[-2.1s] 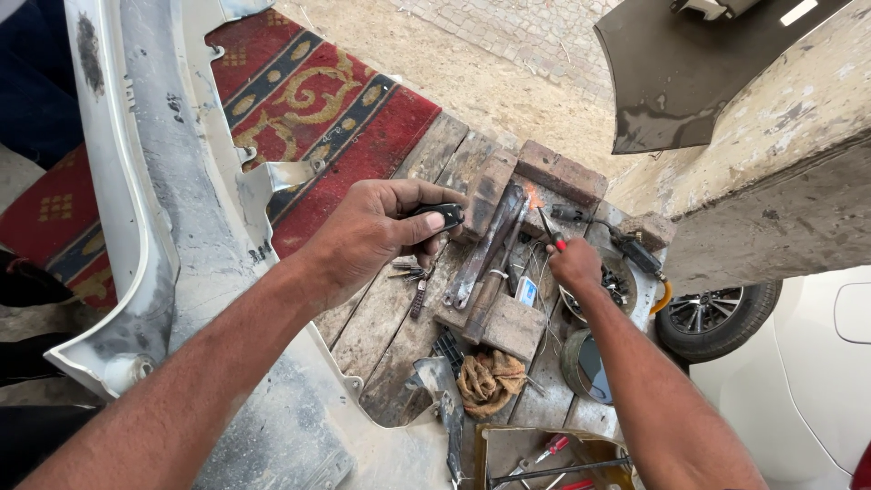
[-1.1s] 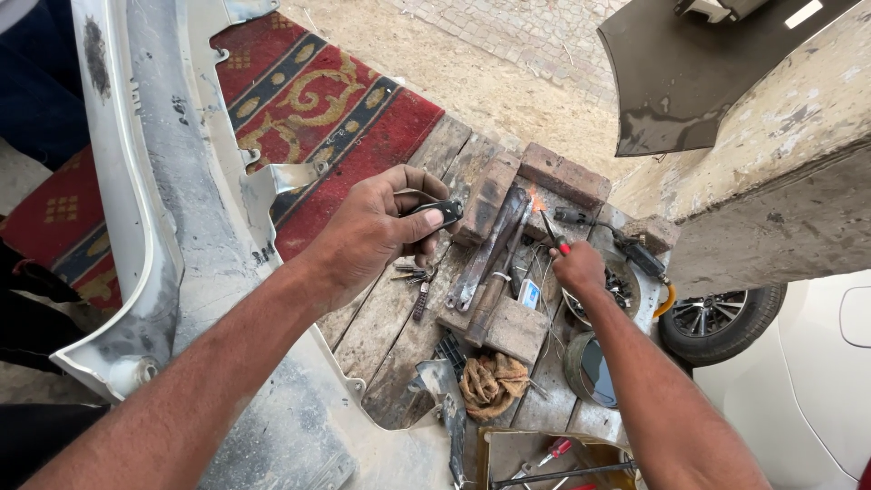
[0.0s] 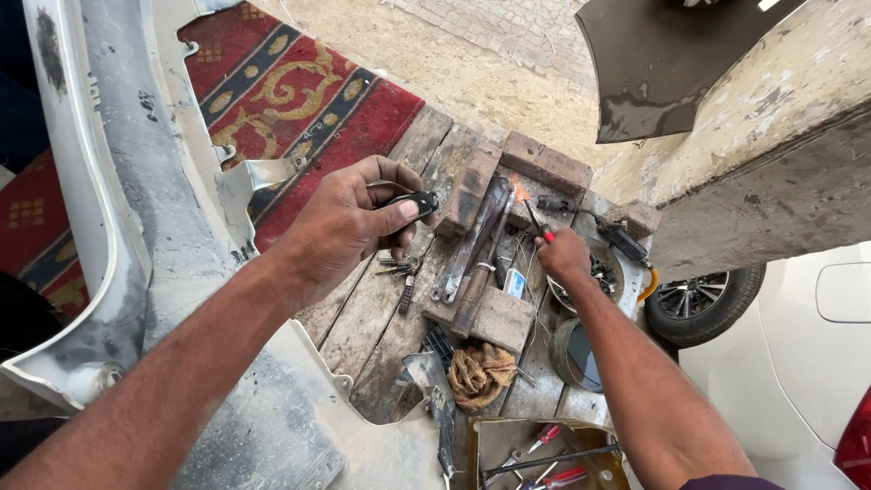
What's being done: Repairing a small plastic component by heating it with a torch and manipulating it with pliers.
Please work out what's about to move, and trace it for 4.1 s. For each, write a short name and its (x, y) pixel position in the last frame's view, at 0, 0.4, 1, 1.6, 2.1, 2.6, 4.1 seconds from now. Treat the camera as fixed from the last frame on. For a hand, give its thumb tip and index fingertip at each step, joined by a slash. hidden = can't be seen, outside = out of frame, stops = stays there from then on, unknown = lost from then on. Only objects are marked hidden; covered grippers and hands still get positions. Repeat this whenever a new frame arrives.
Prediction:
small black plastic key fob: (415, 204) (412, 204) (391, 194) (393, 196) (394, 195) (394, 197) (397, 203)
red-handled needle-nose pliers: (540, 229) (545, 227) (526, 252) (491, 259) (488, 256) (489, 257) (485, 270)
left hand: (417, 210)/(418, 184) (411, 204)/(417, 185) (386, 189)/(400, 174) (385, 189)/(397, 176) (388, 187)/(400, 175) (387, 189)/(401, 176) (392, 194)/(404, 181)
right hand: (535, 246)/(546, 253) (537, 243)/(548, 254) (521, 283)/(524, 256) (486, 282)/(491, 255) (484, 279)/(490, 249) (483, 279)/(489, 249) (483, 294)/(494, 321)

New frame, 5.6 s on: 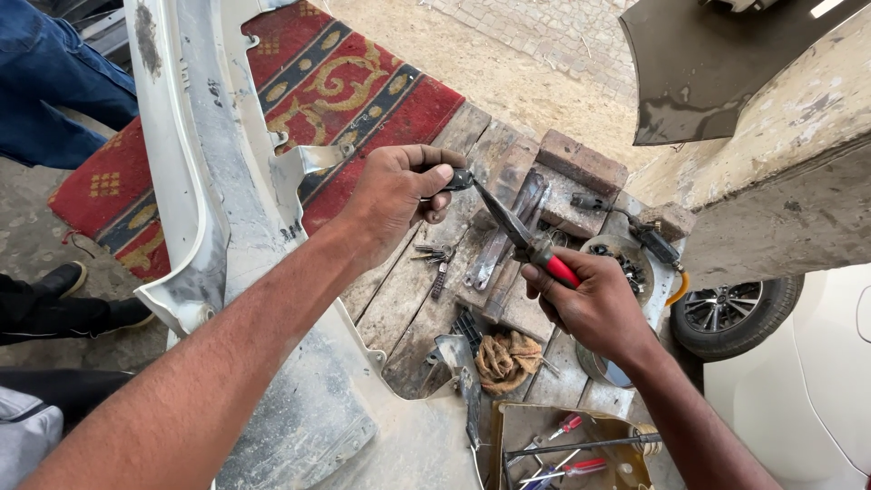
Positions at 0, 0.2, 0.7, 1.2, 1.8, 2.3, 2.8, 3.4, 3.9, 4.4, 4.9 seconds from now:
small black plastic key fob: (455, 180) (455, 180) (455, 182) (457, 182) (455, 182) (456, 185) (461, 195) (463, 200) stops
red-handled needle-nose pliers: (527, 245) (531, 250) (526, 254) (528, 261) (525, 261) (535, 279) (506, 283) (496, 286) (493, 289) (486, 285) (493, 284)
left hand: (450, 171)/(461, 161) (450, 171)/(462, 161) (452, 173)/(463, 164) (453, 173)/(465, 163) (452, 172)/(463, 162) (454, 176)/(468, 163) (460, 186)/(476, 172) (463, 189)/(479, 175) stops
right hand: (526, 269)/(530, 297) (525, 270)/(532, 297) (529, 273)/(536, 300) (526, 274)/(532, 299) (526, 273)/(534, 301) (551, 293)/(513, 286) (538, 301)/(497, 295) (544, 307)/(497, 298) (532, 302)/(493, 306) (535, 300)/(486, 303) (534, 300)/(482, 301)

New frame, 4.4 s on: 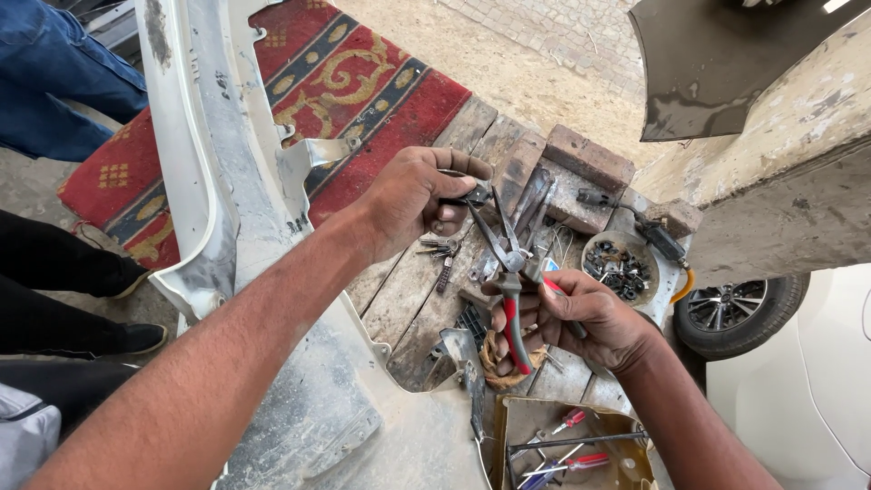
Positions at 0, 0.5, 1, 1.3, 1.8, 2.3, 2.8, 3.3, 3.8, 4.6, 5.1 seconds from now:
red-handled needle-nose pliers: (514, 261) (520, 261) (518, 266) (518, 268) (520, 269) (524, 271) (574, 249) (550, 295) (544, 299) hidden hidden
left hand: (473, 185)/(487, 173) (472, 187)/(487, 173) (471, 188)/(486, 176) (473, 188)/(486, 175) (473, 186)/(487, 175) (473, 187)/(486, 176) (468, 176)/(480, 161) (467, 171)/(472, 159) (473, 172)/(474, 158) (460, 179)/(459, 166) (458, 180)/(463, 171)
right hand: (543, 292)/(493, 295) (543, 293)/(490, 294) (540, 294)/(487, 294) (540, 294)/(487, 294) (532, 292)/(490, 299) (537, 294)/(491, 297) (566, 259)/(544, 277) (537, 314)/(564, 313) (596, 330)/(628, 341) (499, 267)/(477, 237) (491, 268)/(462, 228)

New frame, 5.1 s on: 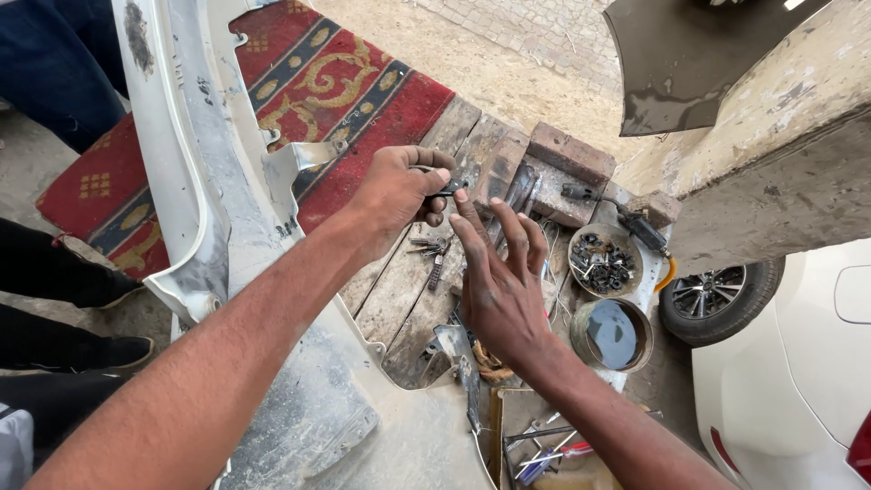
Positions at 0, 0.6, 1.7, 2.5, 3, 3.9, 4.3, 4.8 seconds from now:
small black plastic key fob: (446, 189) (452, 191) (460, 198) (458, 207) (451, 188) (438, 183) (461, 211) (443, 200)
red-handled needle-nose pliers: hidden hidden hidden hidden (531, 285) (593, 281) (615, 332) (574, 304)
left hand: (446, 175)/(451, 166) (452, 180)/(454, 168) (459, 183)/(464, 168) (459, 194)/(464, 181) (457, 199)/(462, 179) (446, 195)/(454, 178) (466, 224)/(474, 209) (449, 215)/(461, 203)
right hand: (482, 260)/(452, 220) (495, 261)/(459, 222) (494, 250)/(485, 219) (483, 261)/(478, 231) (519, 315)/(546, 301) (577, 310)/(589, 301) (600, 353)/(607, 367) (607, 351)/(619, 360)

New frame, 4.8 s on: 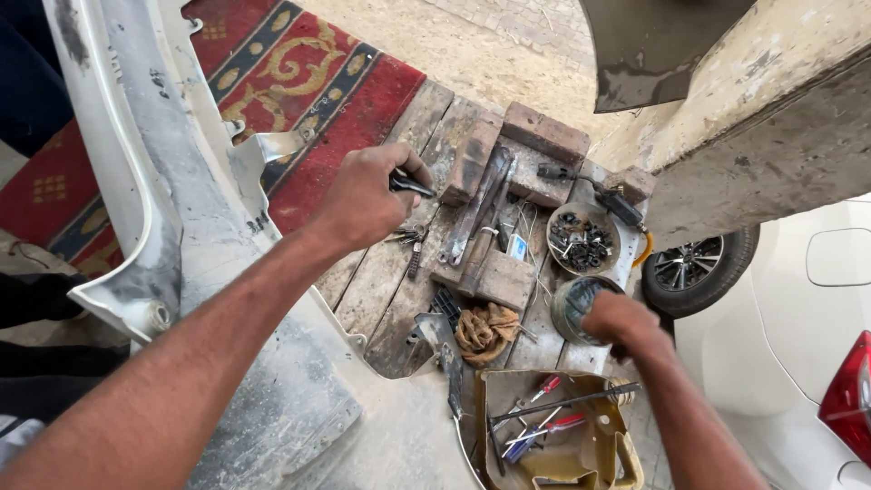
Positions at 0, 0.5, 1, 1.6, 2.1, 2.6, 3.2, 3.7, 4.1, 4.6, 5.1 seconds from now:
small black plastic key fob: (410, 184) (400, 170) (398, 166) (398, 165) (392, 165) (391, 166) (395, 163) (414, 192) (408, 188) (407, 172) (398, 165)
red-handled needle-nose pliers: (551, 283) (485, 244) (456, 241) (451, 240) (443, 241) (439, 245) (474, 232) (471, 196) (473, 176) (463, 202) (473, 199)
left hand: (417, 199)/(428, 186) (409, 181)/(416, 165) (407, 178)/(415, 161) (406, 176)/(415, 162) (399, 172)/(410, 160) (397, 176)/(408, 164) (408, 176)/(415, 157) (423, 208)/(426, 184) (425, 208)/(429, 186) (414, 184)/(420, 176) (405, 179)/(411, 168)
right hand: (586, 328)/(598, 336) (460, 280)/(468, 268) (446, 272)/(446, 253) (442, 269)/(441, 256) (440, 269)/(440, 246) (430, 274)/(436, 250) (463, 268)/(469, 242) (443, 200)/(449, 206) (435, 196)/(451, 173) (466, 239)/(466, 175) (473, 231)/(477, 164)

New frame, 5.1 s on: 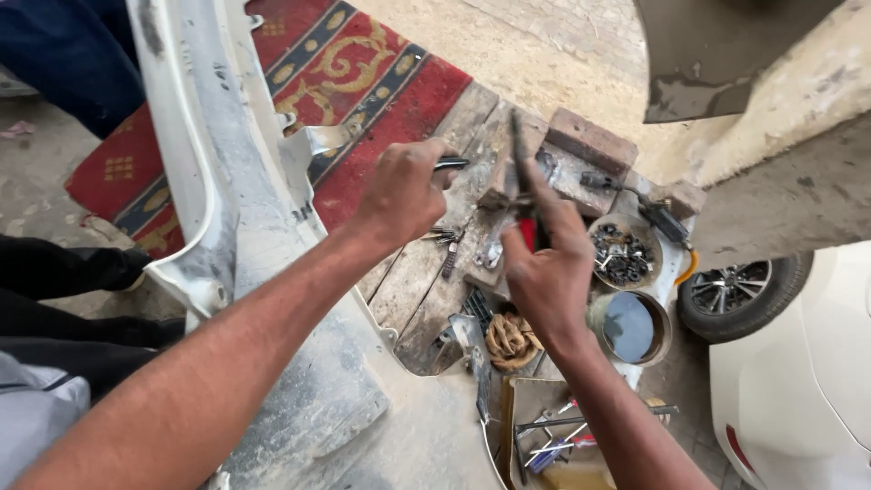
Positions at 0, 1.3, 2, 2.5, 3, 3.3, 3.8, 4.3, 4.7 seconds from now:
small black plastic key fob: (448, 163) (453, 170) (456, 157) (473, 172) (451, 158) (453, 160) (452, 157) (445, 146) (461, 152)
red-handled needle-nose pliers: (524, 200) (489, 210) (520, 202) (505, 191) (497, 197) (482, 199) (492, 200) (515, 181) (493, 195)
left hand: (454, 177)/(461, 167) (462, 177)/(468, 170) (470, 169)/(478, 157) (477, 172)/(487, 158) (461, 162)/(462, 146) (468, 163)/(469, 147) (465, 163)/(464, 148) (461, 153)/(455, 135) (471, 161)/(460, 145)
right hand: (522, 232)/(532, 165) (496, 248)/(491, 187) (513, 235)/(529, 171) (480, 212)/(491, 204) (473, 250)/(506, 180) (466, 257)/(490, 177) (484, 255)/(499, 163) (499, 233)/(525, 153) (486, 255)/(498, 172)

